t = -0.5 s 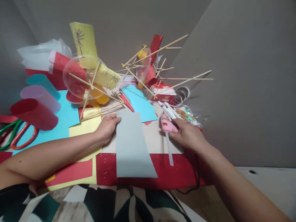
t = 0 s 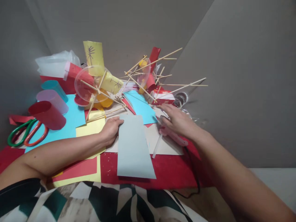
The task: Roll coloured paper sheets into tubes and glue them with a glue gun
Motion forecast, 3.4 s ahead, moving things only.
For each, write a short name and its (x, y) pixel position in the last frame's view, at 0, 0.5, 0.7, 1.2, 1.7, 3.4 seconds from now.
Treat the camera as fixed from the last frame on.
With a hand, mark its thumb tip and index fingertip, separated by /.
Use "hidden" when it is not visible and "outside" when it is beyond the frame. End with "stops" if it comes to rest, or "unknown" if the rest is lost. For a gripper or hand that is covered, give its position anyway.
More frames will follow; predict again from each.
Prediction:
grey-blue paper sheet: (134, 147) (136, 143) (137, 144) (144, 124) (141, 126) (156, 136)
left hand: (128, 121)/(126, 122) (127, 117)/(126, 118) (128, 117)/(129, 117) (132, 115)/(134, 112) (134, 117)/(134, 115) (135, 126)/(141, 125)
right hand: (163, 117)/(156, 111) (150, 138)/(144, 125) (151, 149)/(142, 145) (158, 125)/(159, 140) (158, 129)/(154, 125) (167, 136)/(162, 130)

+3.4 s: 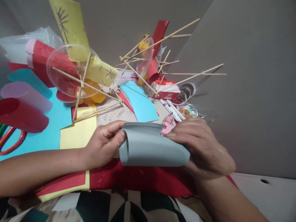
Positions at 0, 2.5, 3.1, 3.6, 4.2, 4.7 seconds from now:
grey-blue paper sheet: (154, 147) (149, 166) (152, 167) (159, 174) (148, 174) (139, 157)
left hand: (128, 133)/(135, 130) (122, 148)/(132, 140) (127, 156)/(140, 146) (132, 157)/(146, 149) (144, 159)/(150, 155) (135, 150)/(142, 145)
right hand: (169, 146)/(162, 138) (168, 146)/(182, 137) (165, 144)/(168, 136) (173, 158)/(160, 155) (162, 164)/(148, 157) (165, 145)/(158, 127)

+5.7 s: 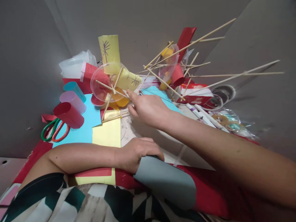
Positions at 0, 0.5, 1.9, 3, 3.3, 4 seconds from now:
grey-blue paper sheet: (166, 181) (158, 151) (166, 163) (172, 166) (188, 143) (168, 129)
left hand: (159, 169)/(162, 165) (156, 148)/(156, 138) (164, 148)/(171, 131) (163, 166)/(182, 137) (153, 119)/(153, 114) (158, 120)/(144, 129)
right hand: (132, 105)/(127, 91) (164, 98)/(165, 108) (193, 154)/(191, 156) (194, 154)/(184, 153) (221, 146)/(213, 143) (202, 149)/(213, 130)

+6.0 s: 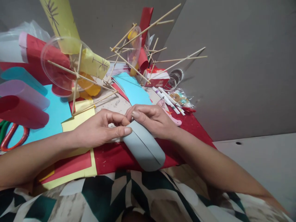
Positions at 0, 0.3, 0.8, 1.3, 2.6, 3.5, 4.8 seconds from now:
grey-blue paper sheet: (144, 147) (142, 150) (143, 138) (136, 108) (150, 117) (134, 164) (131, 168)
left hand: (137, 135)/(129, 139) (137, 138)/(128, 140) (138, 125)/(129, 134) (121, 105)/(120, 108) (124, 100)/(120, 110) (142, 144)/(128, 148) (143, 151)/(130, 150)
right hand: (129, 114)/(129, 125) (134, 118)/(139, 129) (140, 106)/(137, 116) (168, 114)/(153, 123) (174, 108)/(166, 115) (140, 141)/(152, 152) (135, 150)/(145, 155)

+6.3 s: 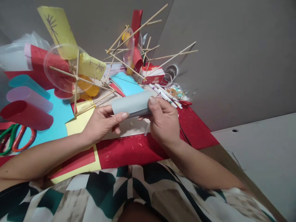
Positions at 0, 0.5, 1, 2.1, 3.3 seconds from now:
grey-blue paper sheet: (133, 104) (131, 108) (125, 101) (132, 104) (113, 95)
left hand: (131, 115)/(129, 114) (128, 112)/(129, 113) (122, 104)/(118, 109) (113, 91)/(112, 103) (117, 101)/(116, 100)
right hand: (149, 98)/(145, 114) (129, 112)/(138, 121) (145, 93)/(141, 100) (138, 96)/(130, 96) (123, 92)/(129, 107)

